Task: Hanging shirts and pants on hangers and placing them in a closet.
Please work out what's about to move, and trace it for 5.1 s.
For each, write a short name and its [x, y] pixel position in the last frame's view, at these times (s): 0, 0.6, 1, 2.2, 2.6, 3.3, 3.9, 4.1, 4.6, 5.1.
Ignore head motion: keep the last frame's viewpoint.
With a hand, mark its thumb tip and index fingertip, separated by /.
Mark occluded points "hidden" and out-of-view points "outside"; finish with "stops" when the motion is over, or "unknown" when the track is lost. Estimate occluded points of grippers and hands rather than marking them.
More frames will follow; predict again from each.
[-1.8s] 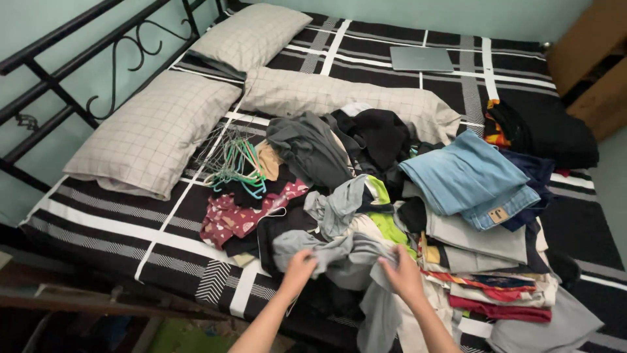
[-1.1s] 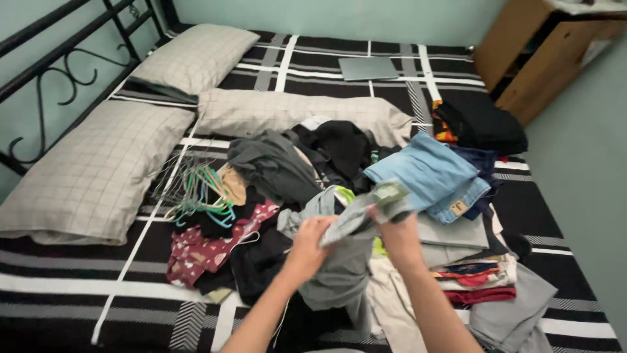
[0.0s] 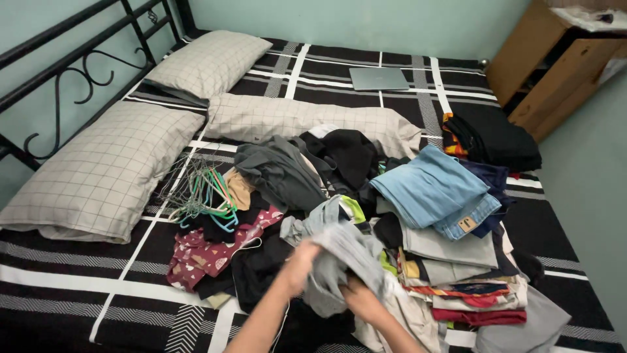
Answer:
light gray shorts: [341, 263] [357, 244] [361, 250] [360, 283] [346, 275] [325, 276] [324, 267] [308, 271] [316, 280] [315, 291]
left hand: [323, 242]/[340, 237] [337, 252]/[332, 236] [317, 251]/[314, 231] [338, 283]/[343, 270] [315, 231]/[323, 237] [282, 305]/[250, 292] [267, 264]/[268, 267] [230, 276]/[236, 278] [284, 293]/[287, 286] [290, 307]/[291, 302]
right hand: [343, 294]/[342, 288] [378, 232]/[364, 233] [426, 228]/[408, 219] [397, 225]/[380, 223] [392, 258]/[391, 241] [335, 335]/[334, 313] [300, 301]/[298, 292] [321, 293]/[326, 294] [318, 308]/[316, 281] [321, 316]/[323, 316]

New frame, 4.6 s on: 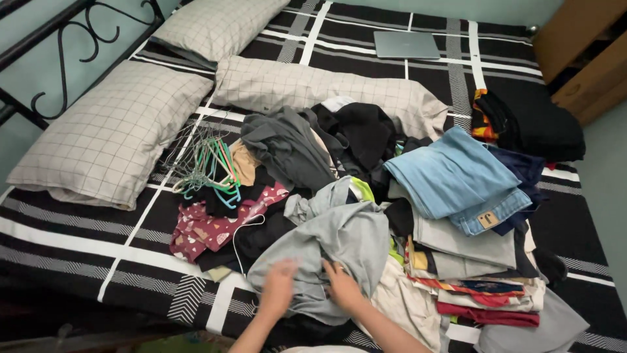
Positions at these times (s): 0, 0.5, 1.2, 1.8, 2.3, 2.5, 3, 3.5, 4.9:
light gray shorts: [325, 260] [323, 270] [335, 258] [331, 257] [334, 260] [339, 259] [334, 266] [310, 245] [343, 256]
left hand: [292, 271]/[295, 264] [297, 284]/[298, 279] [287, 246]/[308, 242] [270, 243]/[266, 223] [328, 283]/[334, 280] [323, 301]/[327, 298] [313, 239]/[316, 234] [211, 199]/[218, 189] [327, 269]/[336, 253]
right hand: [325, 287]/[325, 261] [328, 295]/[330, 295] [319, 278]/[313, 249] [371, 241]/[373, 239] [327, 298]/[330, 295] [328, 314]/[333, 312] [371, 269]/[383, 260] [355, 265]/[358, 261] [351, 257]/[351, 240]

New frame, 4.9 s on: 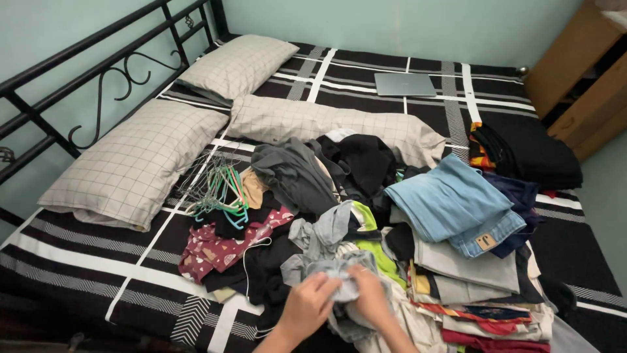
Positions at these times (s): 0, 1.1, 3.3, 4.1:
light gray shorts: [341, 284] [329, 215] [327, 264] [330, 251]
left hand: [324, 296]/[332, 280] [265, 259]/[280, 245] [351, 348]/[356, 339] [308, 273]/[308, 269]
right hand: [349, 287]/[348, 269] [393, 275]/[383, 257] unknown

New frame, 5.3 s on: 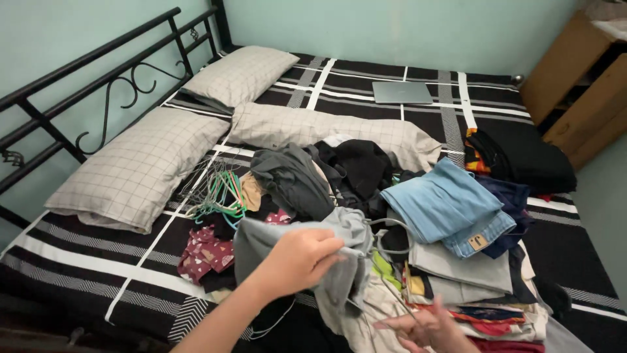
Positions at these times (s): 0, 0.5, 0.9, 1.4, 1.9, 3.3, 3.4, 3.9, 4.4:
light gray shorts: [318, 257] [311, 274] [334, 294] [329, 294] [318, 299] [333, 287] [332, 290] [325, 286] [335, 292]
gray wire hanger: [390, 275] [360, 256] [359, 266] [350, 266] [329, 277] [342, 263] [343, 261] [353, 257] [361, 250]
left hand: [340, 261]/[335, 251] [303, 237]/[302, 229] [276, 264]/[276, 256] [304, 282]/[304, 273] [298, 270]/[299, 265] [293, 272]/[293, 260] [287, 260]/[289, 255] [285, 264]/[283, 257] [254, 249]/[258, 252]
right hand: [422, 312]/[379, 320] [370, 303]/[369, 282] [417, 258]/[411, 262] [390, 257]/[390, 253] [355, 289]/[364, 278] [377, 235]/[380, 246] [369, 242]/[366, 245] [356, 246]/[357, 247] [378, 241]/[377, 249]

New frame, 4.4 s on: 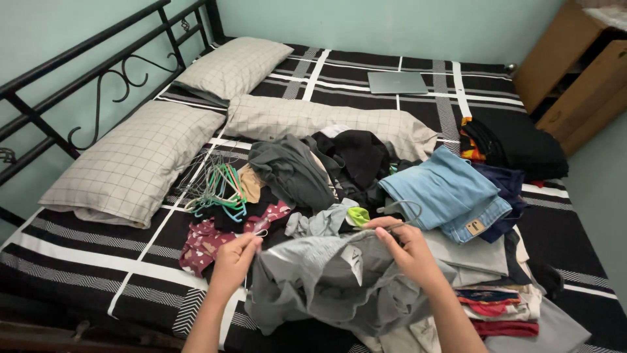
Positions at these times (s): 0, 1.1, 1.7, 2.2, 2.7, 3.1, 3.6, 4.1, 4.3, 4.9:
light gray shorts: [338, 282] [331, 271] [339, 252] [350, 267] [327, 261] [313, 234] [315, 267] [309, 260] [307, 256] [316, 269]
gray wire hanger: [362, 240] [360, 237] [372, 224] [380, 226] [343, 211] [311, 184] [308, 212] [302, 207] [301, 208] [313, 233]
left hand: [255, 242]/[259, 245] [258, 225]/[258, 235] [313, 266]/[295, 255] [304, 252]/[299, 240] [292, 238]/[288, 235] [249, 225]/[253, 227] [243, 228]/[243, 232] [239, 221]/[245, 228] [240, 220]/[245, 224] [275, 237]/[274, 233]
right hand: [379, 231]/[379, 239] [393, 226]/[386, 212] [395, 215]/[390, 213] [388, 211]/[382, 209] [376, 231]/[383, 197] [363, 248]/[372, 231] [358, 292]/[347, 285] [359, 268]/[353, 277] [366, 248]/[375, 235] [344, 245]/[343, 235]

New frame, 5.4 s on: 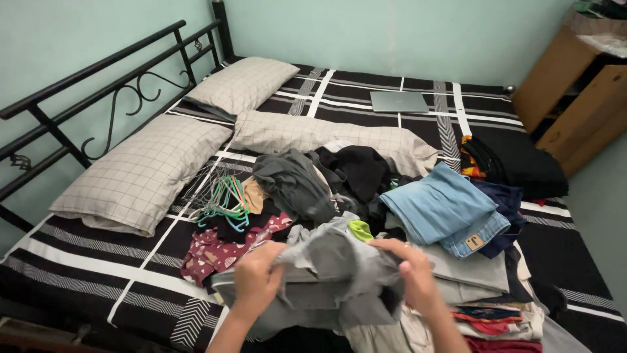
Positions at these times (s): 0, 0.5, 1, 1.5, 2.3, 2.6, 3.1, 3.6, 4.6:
light gray shorts: [318, 282] [300, 299] outside outside outside outside hidden outside outside
gray wire hanger: [313, 250] [287, 256] [244, 306] outside outside outside outside outside hidden
left hand: [285, 265]/[287, 249] [237, 275]/[231, 267] [191, 336]/[182, 332] outside outside outside outside outside outside
right hand: [392, 254]/[380, 244] [398, 286]/[391, 278] [382, 309]/[378, 312] outside outside outside outside outside outside

